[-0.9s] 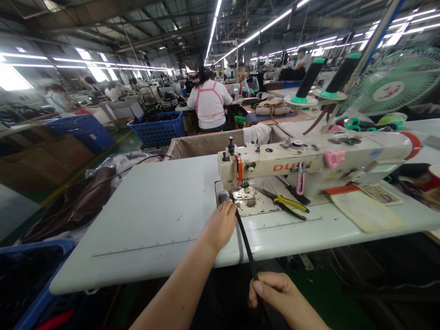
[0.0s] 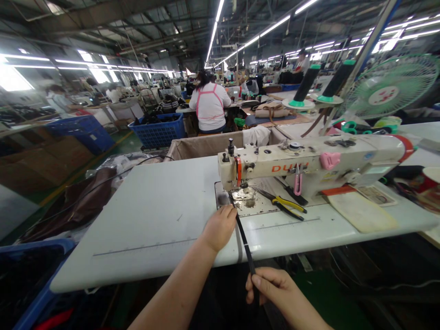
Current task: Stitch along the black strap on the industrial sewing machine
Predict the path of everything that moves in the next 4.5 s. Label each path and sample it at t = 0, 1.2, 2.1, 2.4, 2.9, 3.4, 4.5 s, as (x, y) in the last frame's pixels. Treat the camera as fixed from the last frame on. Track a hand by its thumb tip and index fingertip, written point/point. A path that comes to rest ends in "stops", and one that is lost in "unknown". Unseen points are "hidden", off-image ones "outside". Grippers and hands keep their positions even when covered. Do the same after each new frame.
right hand: (250, 271)/(246, 289) (249, 278)/(252, 306) (249, 277)/(246, 286) (251, 269)/(246, 288) (251, 276)/(249, 298) (251, 276)/(251, 300) (253, 272)/(242, 282)

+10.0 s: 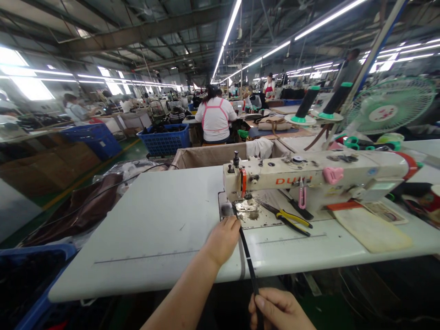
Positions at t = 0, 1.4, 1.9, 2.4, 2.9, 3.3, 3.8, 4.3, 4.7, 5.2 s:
right hand: (254, 294)/(249, 314) (255, 298)/(252, 320) (252, 293)/(252, 311) (253, 283)/(248, 300) (253, 285)/(249, 308) (254, 286)/(251, 312) (253, 290)/(250, 313) (253, 296)/(253, 322) (254, 284)/(242, 289) (253, 292)/(247, 309)

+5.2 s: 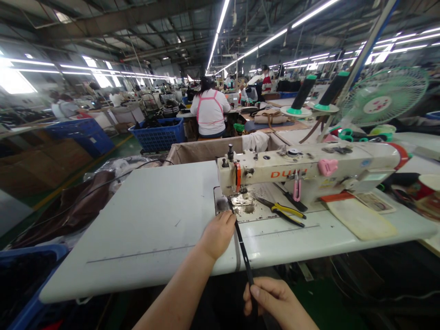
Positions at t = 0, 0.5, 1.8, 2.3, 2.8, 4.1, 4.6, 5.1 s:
black strap: (244, 251) (245, 251) (244, 249) (243, 242) (244, 249) (244, 247) (243, 245) (244, 249)

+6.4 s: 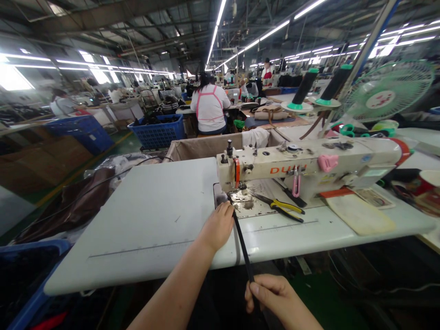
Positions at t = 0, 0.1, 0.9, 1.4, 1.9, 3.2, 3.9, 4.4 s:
left hand: (231, 216)/(237, 207) (231, 216)/(236, 208) (231, 218)/(236, 216) stops

